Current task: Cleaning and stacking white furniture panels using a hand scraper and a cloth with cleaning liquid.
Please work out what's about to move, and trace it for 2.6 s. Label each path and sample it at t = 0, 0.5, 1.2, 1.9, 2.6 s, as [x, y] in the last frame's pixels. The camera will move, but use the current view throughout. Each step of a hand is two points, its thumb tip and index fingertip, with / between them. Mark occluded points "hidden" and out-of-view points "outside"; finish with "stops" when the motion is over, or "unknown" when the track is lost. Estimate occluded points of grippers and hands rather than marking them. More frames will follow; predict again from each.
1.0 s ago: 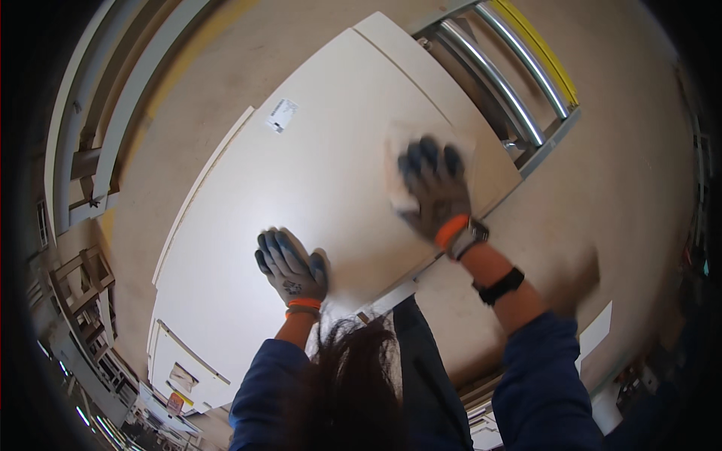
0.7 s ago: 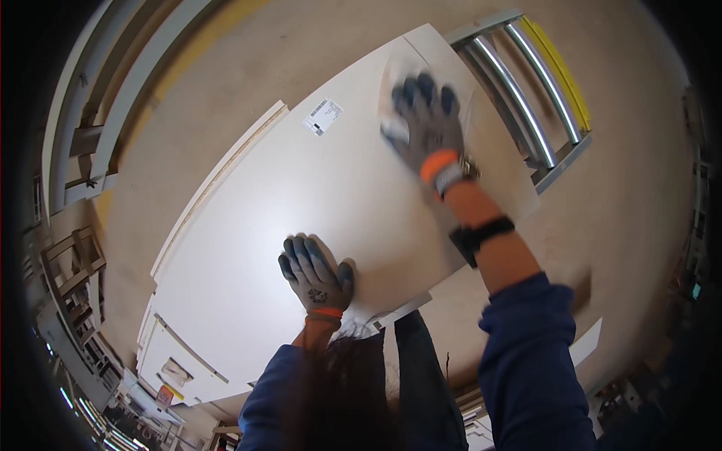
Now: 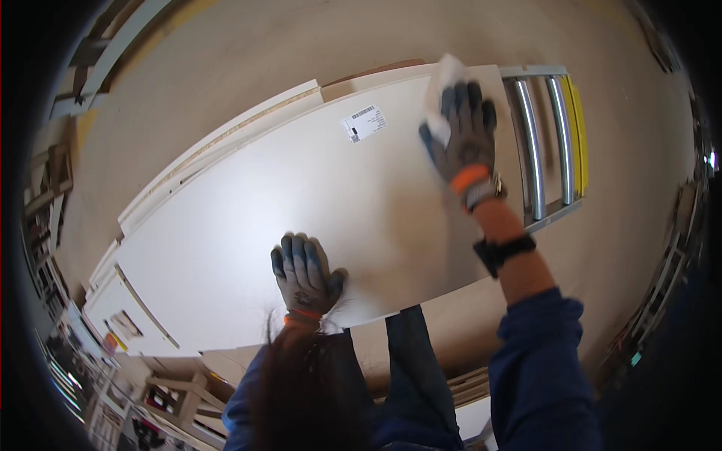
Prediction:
white wiping cloth: [449, 99] [448, 106] [269, 147] [176, 267] [190, 319]
left hand: [337, 269]/[308, 242] [338, 267]/[309, 237] [291, 287]/[256, 275] [199, 337]/[205, 340] [202, 337]/[210, 334]
right hand: [425, 128]/[449, 89] [427, 131]/[450, 94] [257, 191]/[248, 146] [185, 295]/[170, 281] [204, 340]/[185, 330]

